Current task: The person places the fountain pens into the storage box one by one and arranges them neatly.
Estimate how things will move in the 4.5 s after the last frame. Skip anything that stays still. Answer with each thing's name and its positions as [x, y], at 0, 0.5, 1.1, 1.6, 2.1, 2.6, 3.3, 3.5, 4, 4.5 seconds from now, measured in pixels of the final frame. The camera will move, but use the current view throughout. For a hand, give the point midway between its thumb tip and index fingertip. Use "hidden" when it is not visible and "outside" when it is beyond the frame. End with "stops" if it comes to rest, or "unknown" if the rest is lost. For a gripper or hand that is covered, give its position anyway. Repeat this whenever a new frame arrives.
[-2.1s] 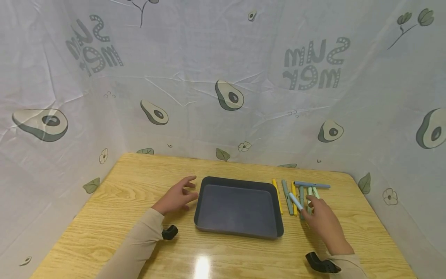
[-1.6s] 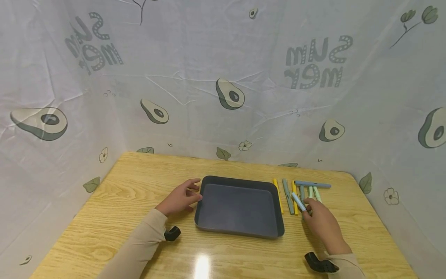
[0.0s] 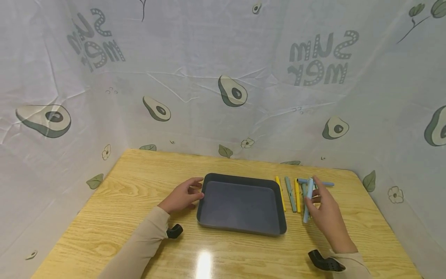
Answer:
light blue fountain pen: [309, 201] [307, 200] [306, 200] [304, 199] [301, 201] [289, 195] [263, 196] [254, 197] [237, 203] [230, 204]
right hand: [313, 186] [313, 186] [311, 185] [310, 183] [307, 184] [295, 178] [268, 180] [258, 181] [240, 189] [235, 190]

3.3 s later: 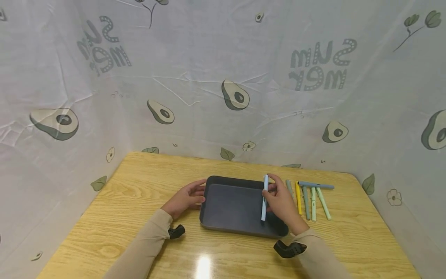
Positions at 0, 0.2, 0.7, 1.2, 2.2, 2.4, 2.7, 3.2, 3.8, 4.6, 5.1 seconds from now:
light blue fountain pen: [265, 198] [256, 199] [239, 205] [232, 206] [217, 204] [212, 203] stops
yellow fountain pen: [282, 195] [282, 195] [282, 195] [282, 195] [282, 195] [282, 195] [282, 195] [282, 195] [282, 195] [290, 200] [291, 201]
right hand: [269, 182] [260, 183] [242, 191] [237, 192] [220, 197] [215, 195] [215, 195] [263, 184] [290, 190] [297, 208] [293, 202]

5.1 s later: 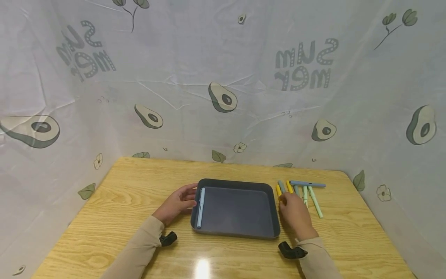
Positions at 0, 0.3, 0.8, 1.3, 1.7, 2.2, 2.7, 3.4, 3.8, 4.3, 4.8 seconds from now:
yellow fountain pen: [282, 201] [281, 202] [282, 203] [280, 205] [283, 196] stops
right hand: [284, 202] [285, 205] [286, 201] [284, 203] [287, 196] [289, 189] [287, 190] [289, 180] stops

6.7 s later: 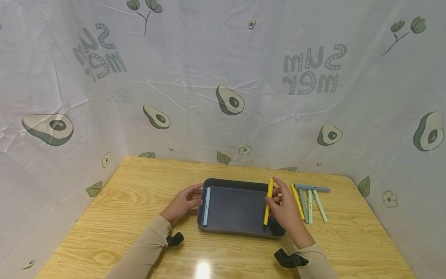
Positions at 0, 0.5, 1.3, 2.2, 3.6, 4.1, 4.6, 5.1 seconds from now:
yellow fountain pen: [268, 201] [258, 203] [233, 207] [227, 208] [214, 208] stops
right hand: [272, 187] [261, 189] [235, 194] [230, 199] [225, 200] [278, 190] [300, 201] [298, 205]

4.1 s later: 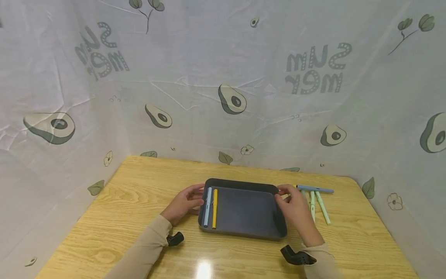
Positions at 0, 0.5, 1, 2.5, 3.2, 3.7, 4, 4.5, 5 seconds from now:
gray-green fountain pen: [294, 202] [294, 202] [294, 202] [290, 205] [292, 212] [291, 205] [291, 201] [293, 197] [291, 194]
right hand: [280, 191] [303, 202] [301, 207] [295, 205] [298, 217] [296, 205] [295, 202] [297, 197] [295, 192]

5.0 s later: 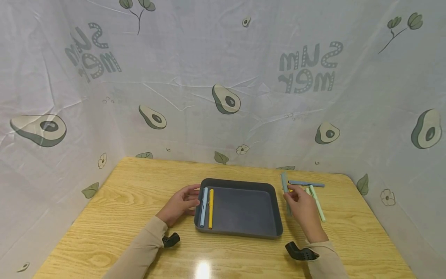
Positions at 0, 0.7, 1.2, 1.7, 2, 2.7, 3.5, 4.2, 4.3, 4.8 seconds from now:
right hand: [290, 190] [289, 192] [290, 192] [293, 187] [292, 183] [297, 180] [294, 182] [292, 181] [292, 181] [287, 183]

